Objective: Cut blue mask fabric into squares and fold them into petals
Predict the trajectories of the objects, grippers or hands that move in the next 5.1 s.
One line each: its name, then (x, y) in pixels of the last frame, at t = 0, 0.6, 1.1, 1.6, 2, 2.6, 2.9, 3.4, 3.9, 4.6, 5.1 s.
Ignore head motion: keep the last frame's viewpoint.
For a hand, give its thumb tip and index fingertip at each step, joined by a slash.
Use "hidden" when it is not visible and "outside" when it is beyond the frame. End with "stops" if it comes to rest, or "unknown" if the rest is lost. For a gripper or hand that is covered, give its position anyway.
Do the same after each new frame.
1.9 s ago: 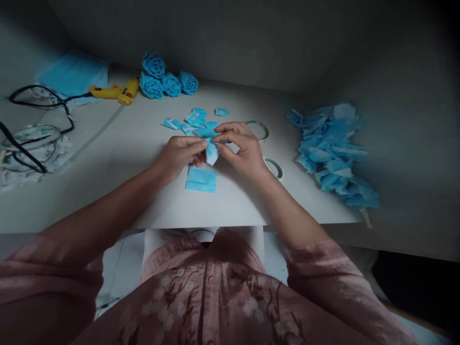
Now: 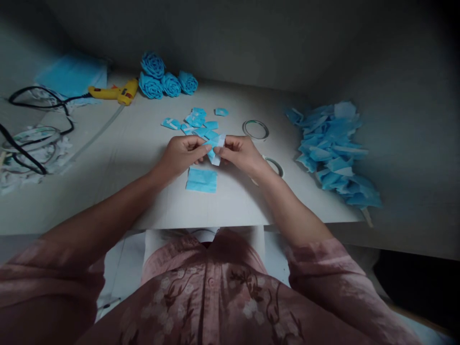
blue mask fabric petal: (215, 149) (213, 148) (216, 143) (215, 143) (213, 148) (208, 139) (206, 136) (208, 137) (210, 137) (212, 145) (214, 148)
left hand: (213, 147)/(206, 153) (213, 146)/(205, 154) (212, 140)/(206, 154) (215, 147)/(209, 151) (213, 151)/(206, 156) (209, 140)/(200, 148) (207, 139)/(199, 149) (209, 141)/(202, 151) (210, 146)/(205, 154) (213, 153)/(206, 159) (216, 155)/(206, 164)
right hand: (207, 149)/(221, 156) (216, 132)/(219, 146) (212, 144)/(211, 126) (211, 147)/(211, 120) (209, 149)/(208, 121) (212, 150)/(205, 149) (209, 150)/(207, 150) (211, 144)/(211, 129) (211, 144)/(208, 125) (217, 137)/(208, 128) (209, 148)/(204, 135)

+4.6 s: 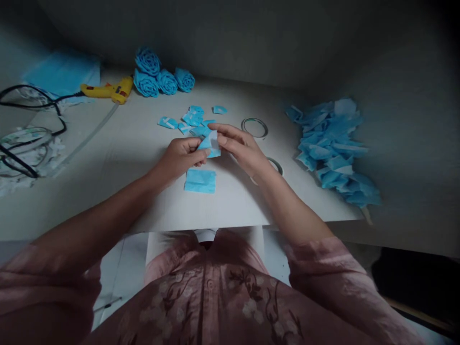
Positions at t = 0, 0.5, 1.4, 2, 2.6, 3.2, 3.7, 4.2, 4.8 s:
left hand: (212, 153)/(204, 159) (214, 155)/(205, 164) (209, 150)/(203, 160) (214, 145)/(204, 157) (204, 146)/(201, 152) (205, 145)/(199, 153) (206, 147)/(203, 156) (207, 145)/(202, 157) (213, 147)/(207, 149)
right hand: (215, 136)/(206, 127) (208, 148)/(202, 134) (217, 142)/(204, 143) (219, 143)/(202, 142) (220, 132)/(210, 124) (212, 136)/(215, 141) (211, 139)/(218, 145) stops

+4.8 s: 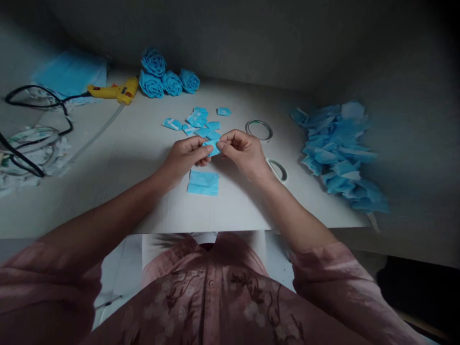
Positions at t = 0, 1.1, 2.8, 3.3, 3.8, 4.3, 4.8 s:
blue mask fabric petal: (211, 148) (212, 148) (205, 139) (206, 141) (209, 144) stops
left hand: (216, 149)/(210, 151) (214, 153)/(209, 155) (204, 143)/(200, 146) (206, 145)/(202, 147) (209, 147)/(204, 151) stops
right hand: (213, 143)/(219, 146) (221, 131)/(221, 147) unknown

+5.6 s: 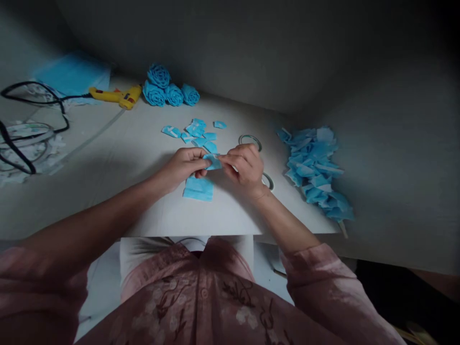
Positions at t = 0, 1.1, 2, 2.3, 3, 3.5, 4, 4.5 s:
left hand: (211, 164)/(206, 167) (210, 161)/(205, 164) (217, 167)/(209, 166) (216, 165)/(207, 167) (211, 163)/(204, 163) (207, 155)/(205, 161) stops
right hand: (222, 161)/(215, 159) (223, 165)/(208, 159) (216, 162)/(212, 142) (216, 163)/(213, 144) (217, 157)/(214, 139) (250, 159)/(246, 157) (251, 154)/(247, 150) (243, 157)/(242, 155)

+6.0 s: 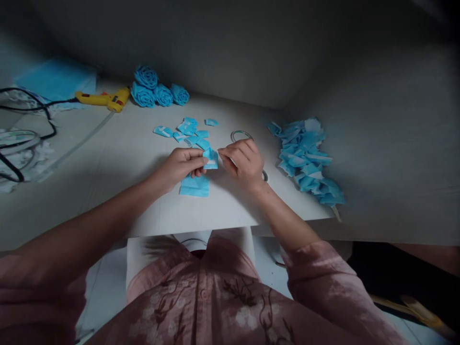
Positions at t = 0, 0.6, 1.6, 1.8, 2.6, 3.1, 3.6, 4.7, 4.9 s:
blue mask fabric petal: (211, 159) (210, 160) (205, 150) (204, 150) (202, 157) (199, 157) (206, 157) (209, 156) (210, 163)
left hand: (209, 161)/(204, 169) (212, 163)/(205, 168) (207, 153)/(200, 161) (205, 152)/(201, 159) (206, 152)/(200, 152) (202, 150)/(198, 154) (205, 146)/(203, 150) (208, 162)/(200, 164) (210, 165)/(202, 167)
right hand: (221, 151)/(215, 155) (219, 155)/(216, 158) (208, 147)/(205, 135) (207, 150)/(205, 135) (205, 155)/(207, 157) (206, 159)/(204, 158) (207, 155)/(214, 159) (216, 145)/(213, 130) (210, 151)/(208, 134)

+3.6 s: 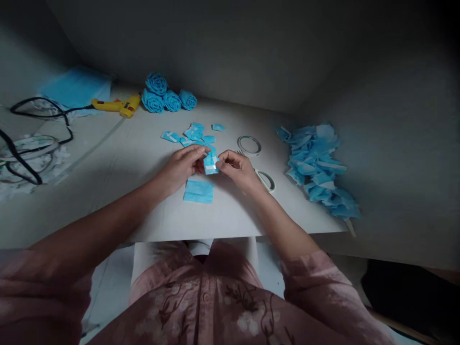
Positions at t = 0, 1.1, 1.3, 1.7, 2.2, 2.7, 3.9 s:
blue mask fabric petal: (211, 164) (214, 163) (214, 170) (212, 158) (214, 156) (194, 154) (177, 155)
left hand: (210, 154)/(208, 157) (213, 169)/(205, 171) (214, 172)/(206, 174) (210, 163)/(202, 166) (209, 157)/(204, 163) (199, 150)/(195, 145) (176, 132)/(180, 140)
right hand: (211, 163)/(218, 167) (221, 153)/(218, 137) (214, 158)/(214, 141) (231, 144)/(230, 126) (221, 156)/(222, 134) (230, 144)/(227, 130) (224, 149)/(222, 134)

